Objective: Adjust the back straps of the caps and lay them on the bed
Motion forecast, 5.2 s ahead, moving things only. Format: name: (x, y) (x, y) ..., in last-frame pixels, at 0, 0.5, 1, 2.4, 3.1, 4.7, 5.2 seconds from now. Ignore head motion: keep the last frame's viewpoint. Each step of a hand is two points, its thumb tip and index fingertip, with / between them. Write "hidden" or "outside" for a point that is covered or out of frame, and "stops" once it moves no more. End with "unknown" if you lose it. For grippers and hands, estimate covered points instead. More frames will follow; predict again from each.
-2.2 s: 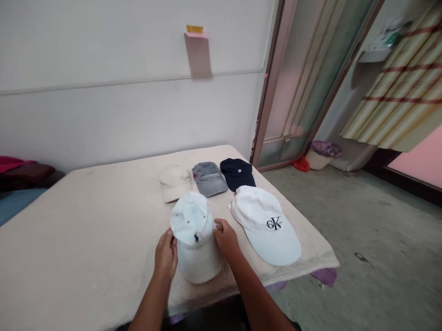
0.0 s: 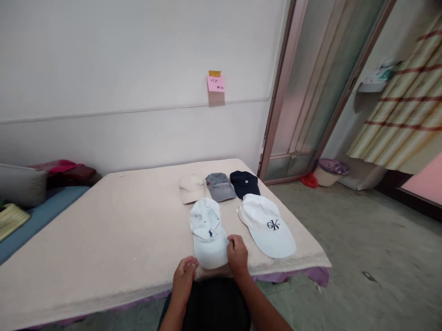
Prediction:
pale blue polo logo cap: (208, 232) (199, 239) (192, 244) (192, 244) (192, 244) (173, 272) (161, 277)
left hand: (196, 260)/(194, 257) (184, 280)/(184, 275) (168, 294)/(168, 287) (135, 277)/(91, 244) (159, 264)/(154, 250) (130, 280)/(152, 275) (104, 280)/(122, 266)
right hand: (232, 244)/(228, 239) (234, 250)/(231, 247) (234, 253)/(231, 250) (198, 248)/(210, 205) (206, 248)/(206, 222) (207, 301)/(201, 276) (183, 286)/(183, 275)

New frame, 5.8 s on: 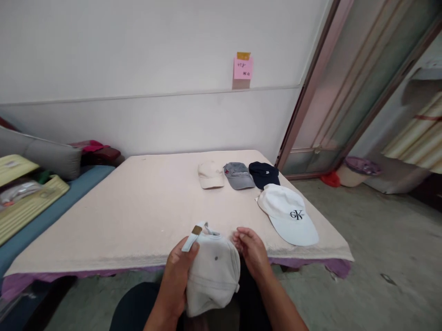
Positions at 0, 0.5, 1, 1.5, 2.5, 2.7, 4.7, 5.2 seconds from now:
pale blue polo logo cap: (213, 270) (229, 305) (224, 310) (227, 322) (193, 291) (196, 287) (138, 210) (125, 210)
left hand: (199, 243)/(202, 231) (222, 262)/(228, 255) (219, 263)/(224, 266) (214, 274)/(223, 262) unknown
right hand: (239, 232)/(236, 230) (228, 260)/(215, 246) (225, 259)/(217, 253) (225, 252)/(214, 253) (226, 259)/(211, 271) (222, 267)/(210, 265) (201, 224)/(201, 223) (201, 225)/(201, 224)

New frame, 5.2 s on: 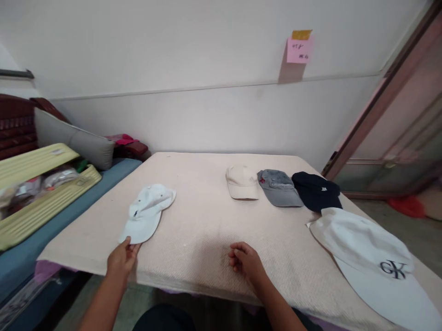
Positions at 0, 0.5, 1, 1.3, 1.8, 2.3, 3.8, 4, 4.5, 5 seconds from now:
white CK logo cap: (373, 259) (373, 259) (373, 259) (373, 259) (373, 259) (366, 254) (234, 231) (229, 240) (231, 254) (233, 258)
right hand: (235, 249)/(233, 247) (234, 250)/(232, 247) (237, 255)/(235, 250) (241, 258)/(240, 253) (313, 261)/(309, 257) outside (280, 266)/(263, 250) (263, 280)/(245, 265) (259, 230)/(258, 235) (263, 225)/(248, 234)

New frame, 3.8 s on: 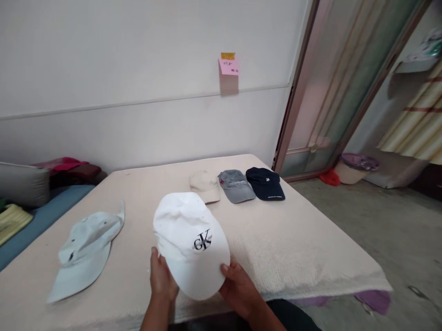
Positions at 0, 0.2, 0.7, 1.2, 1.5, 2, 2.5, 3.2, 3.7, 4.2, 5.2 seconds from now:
white CK logo cap: (191, 242) (186, 253) (188, 267) (187, 271) (191, 282) (197, 279) (201, 277) (202, 284) (208, 288) (208, 285) (202, 275)
left hand: (159, 248)/(175, 240) (156, 233)/(170, 224) (164, 242)/(169, 230) (165, 240)/(166, 229) (174, 240)/(179, 240) (188, 235)/(191, 231) (186, 232)/(190, 230) (194, 235)/(196, 236) (202, 239)/(205, 241) (200, 240)/(201, 247) (182, 235)/(183, 230)
right hand: (224, 265)/(213, 253) (213, 284)/(201, 275) (211, 234)/(211, 239) (211, 229)/(198, 243) (204, 257)/(204, 260) (212, 240)/(211, 242) (209, 229)/(205, 226) (202, 249)/(199, 251) (198, 240)/(196, 236) (203, 232)/(204, 238) (216, 218)/(218, 222)

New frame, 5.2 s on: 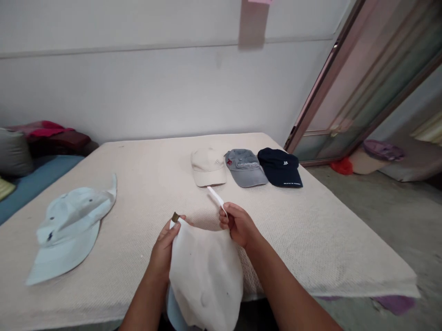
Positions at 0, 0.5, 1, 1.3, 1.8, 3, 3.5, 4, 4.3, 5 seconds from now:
white CK logo cap: (206, 276) (192, 264) (210, 237) (189, 225) (66, 198) hidden hidden (59, 229) stops
beige cap: (209, 166) (209, 166) (209, 166) (209, 166) (209, 166) (209, 166) (209, 166) (209, 166) (209, 166) (211, 182)
left hand: (181, 224)/(182, 218) (163, 217)/(172, 215) (180, 246)/(190, 237) (161, 242)/(163, 229) (33, 228)/(36, 219) unknown
right hand: (224, 205)/(226, 210) (212, 223)/(204, 222) (238, 195)/(232, 189) (230, 195)/(222, 194) (214, 206)/(210, 208) (210, 213)/(209, 215) (210, 216)/(209, 218) (217, 215)/(214, 216) (221, 213)/(218, 214) (235, 206)/(233, 207)

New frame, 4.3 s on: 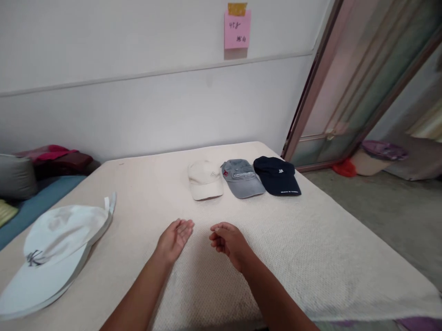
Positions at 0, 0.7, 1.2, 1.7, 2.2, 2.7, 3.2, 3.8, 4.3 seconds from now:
beige cap: (205, 179) (207, 195) (221, 234) (200, 268) (186, 284) (190, 284) (199, 279) (201, 290) (203, 300)
left hand: (182, 221)/(182, 221) (200, 219)/(196, 215) (203, 284)/(196, 285) (158, 248)/(168, 241) (151, 250)/(155, 248) (164, 249)/(165, 236) (172, 247)/(173, 235) (180, 242)/(182, 235) (189, 244)/(187, 242)
right hand: (216, 229)/(213, 229) (230, 220)/(228, 221) (240, 210)/(231, 211) (218, 234)/(218, 235) (205, 276)/(192, 267) (215, 252)/(213, 244) (222, 236)/(218, 231) (210, 255)/(202, 255) (209, 251)/(204, 253)

